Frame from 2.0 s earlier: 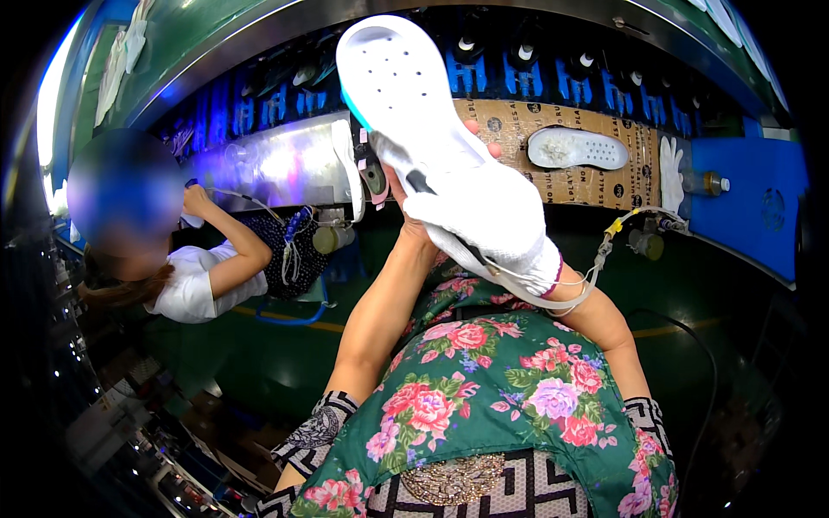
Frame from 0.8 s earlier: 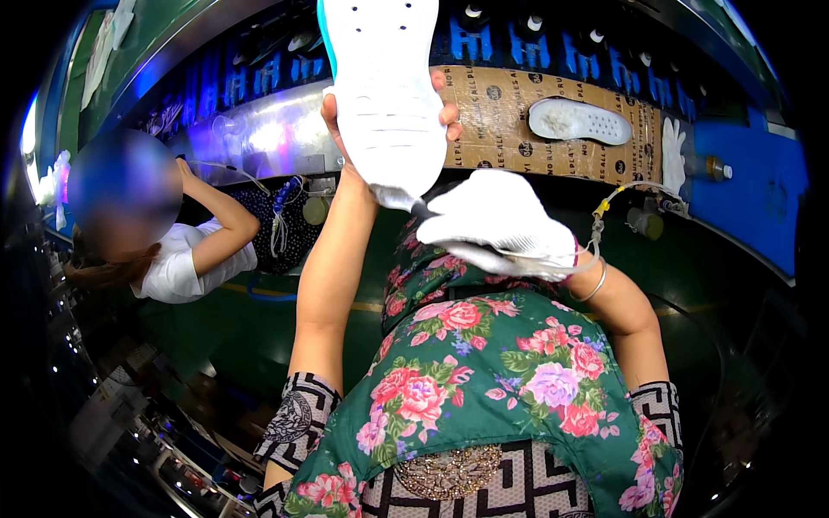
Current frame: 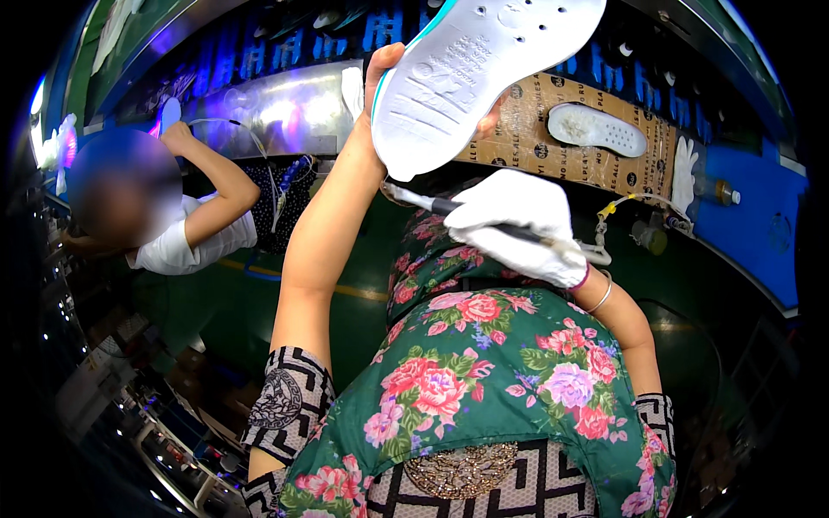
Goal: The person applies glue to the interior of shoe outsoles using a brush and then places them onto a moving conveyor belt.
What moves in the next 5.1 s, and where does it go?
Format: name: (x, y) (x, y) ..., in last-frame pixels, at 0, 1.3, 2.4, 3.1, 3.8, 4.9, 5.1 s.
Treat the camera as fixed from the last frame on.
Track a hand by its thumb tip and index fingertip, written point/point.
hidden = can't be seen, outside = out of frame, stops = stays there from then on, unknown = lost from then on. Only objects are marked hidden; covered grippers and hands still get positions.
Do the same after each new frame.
glue brush with feed tube: (451, 210) (538, 115) (532, 111) (568, 185) (608, 155) (514, 195) (530, 228)
white outsole with teal trim: hidden hidden (125, 5) (480, 209) (525, 175) (454, 113) (420, 108)
left hand: (375, 45)/(498, 59) outside (139, 17)/(124, 36) (422, 107)/(460, 104) (456, 150)/(541, 126) (351, 113)/(496, 90) (338, 110)/(487, 100)
right hand: (470, 226)/(462, 213) (544, 116)/(544, 104) (544, 105)/(543, 97) (578, 209)/(583, 185) (590, 177)/(597, 159) (517, 228)/(510, 217) (510, 252)/(509, 249)

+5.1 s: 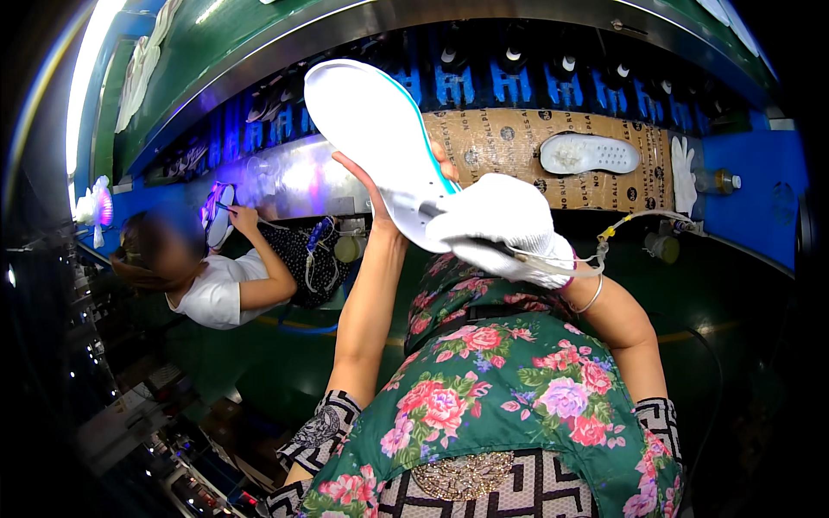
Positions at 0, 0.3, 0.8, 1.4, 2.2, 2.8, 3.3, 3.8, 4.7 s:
glue brush with feed tube: (456, 225) (458, 234) (435, 230) (433, 239) (440, 212) (479, 156) (463, 178) (455, 113) (423, 172)
white outsole with teal trim: (382, 153) (379, 143) (420, 125) (460, 156) (449, 144) (449, 158) (436, 161) (448, 154) (423, 124)
left hand: (330, 160)/(429, 139) (319, 146)/(414, 130) (355, 98)/(453, 103) (460, 101)/(476, 120) (447, 88)/(461, 122) (439, 146)/(468, 136) (388, 175)/(454, 139) (413, 180)/(472, 140) (389, 159)/(461, 119)
right hand: (446, 247)/(434, 240) (451, 252)/(433, 244) (448, 257)/(428, 250) (454, 263)/(434, 256) (446, 239)/(433, 230) (484, 166)/(481, 151) (474, 206)/(462, 185) (473, 173)/(450, 137) (430, 197)/(420, 164)

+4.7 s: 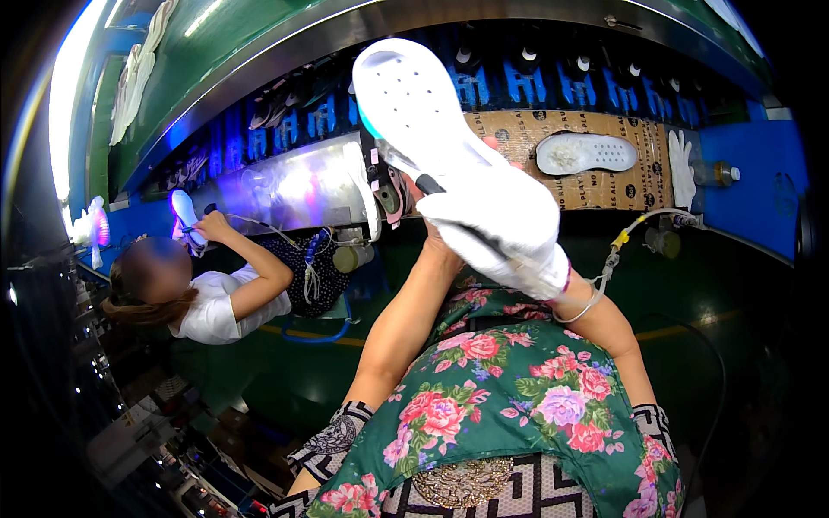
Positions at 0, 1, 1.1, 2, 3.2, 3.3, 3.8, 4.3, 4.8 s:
glue brush with feed tube: (435, 192) (449, 239) (462, 207) (443, 263) (531, 199) (541, 197) (604, 221) (606, 183) (611, 182)
white outsole with teal trim: (427, 136) (401, 126) (412, 122) (487, 136) (295, 141) (275, 126) outside outside hidden
left hand: (393, 172)/(463, 127) (344, 154)/(443, 111) (348, 153)/(447, 113) (386, 110)/(482, 120) (235, 197)/(319, 114) (215, 196)/(297, 102) (213, 39)/(238, 15) (252, 20)/(202, 17) (222, 38)/(184, 37)
right hand: (442, 216)/(433, 185) (462, 258)/(449, 248) (467, 245)/(454, 232) (464, 286)/(445, 278) (531, 218)/(539, 196) (545, 210)/(554, 191) (618, 221)/(612, 212) (614, 186)/(611, 178) (620, 188)/(614, 180)

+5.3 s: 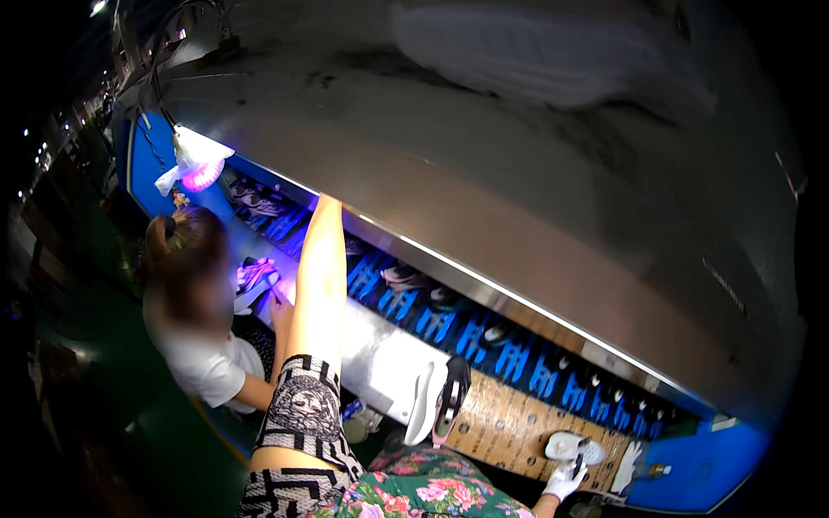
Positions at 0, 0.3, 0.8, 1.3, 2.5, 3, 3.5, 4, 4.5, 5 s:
glue brush with feed tube: (578, 462) (583, 464) (584, 450) (600, 443) (550, 419) (513, 431) (530, 411) (486, 451) (495, 446) (483, 467)
white outsole with pink trim: hidden hidden (316, 173) (456, 408) (509, 434) (500, 436) (490, 422) (481, 403) (474, 383) (491, 389)
left hand: (368, 175)/(360, 163) (342, 151)/(335, 140) (313, 169)/(300, 151) (452, 348)/(459, 342) (473, 401)/(536, 415) (479, 403)/(522, 412) (466, 388)/(511, 395) (451, 375)/(509, 405) (440, 359)/(503, 376) (466, 348)/(522, 380)
right hand: (586, 465)/(584, 458) (594, 464)/(595, 448) (597, 446)/(592, 440) (606, 447)/(607, 439) (547, 428)/(557, 415) (511, 452)/(516, 434) (523, 437)/(529, 420) (486, 467)/(489, 452) (491, 466)/(490, 456) (484, 486)/(483, 474)

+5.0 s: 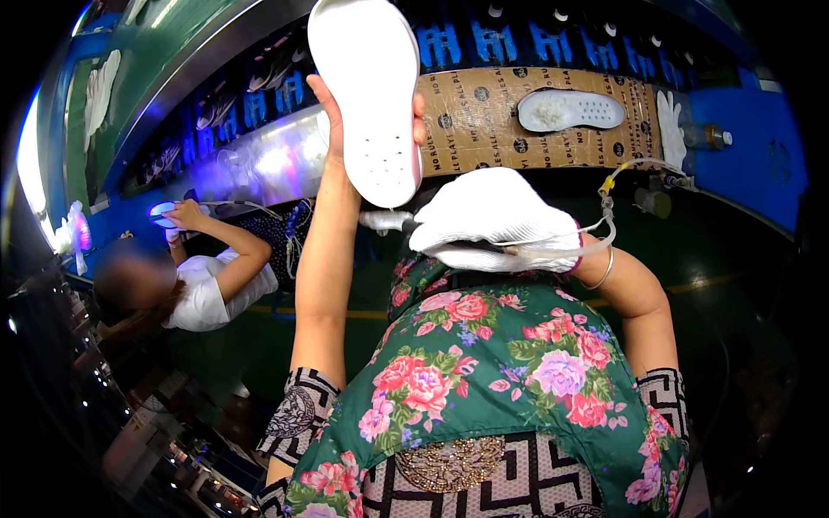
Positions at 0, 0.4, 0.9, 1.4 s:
glue brush with feed tube: (417, 228) (421, 225) (429, 189) (436, 181)
white outsole with pink trim: (373, 101) (428, 115) (448, 133) (441, 123)
left hand: (300, 85)/(407, 62) (373, 59)/(464, 84) (459, 71)/(476, 127) (470, 65)/(468, 105)
right hand: (442, 251)/(419, 242) (444, 252)/(423, 245) (450, 218)/(431, 207) (453, 211)/(438, 200)

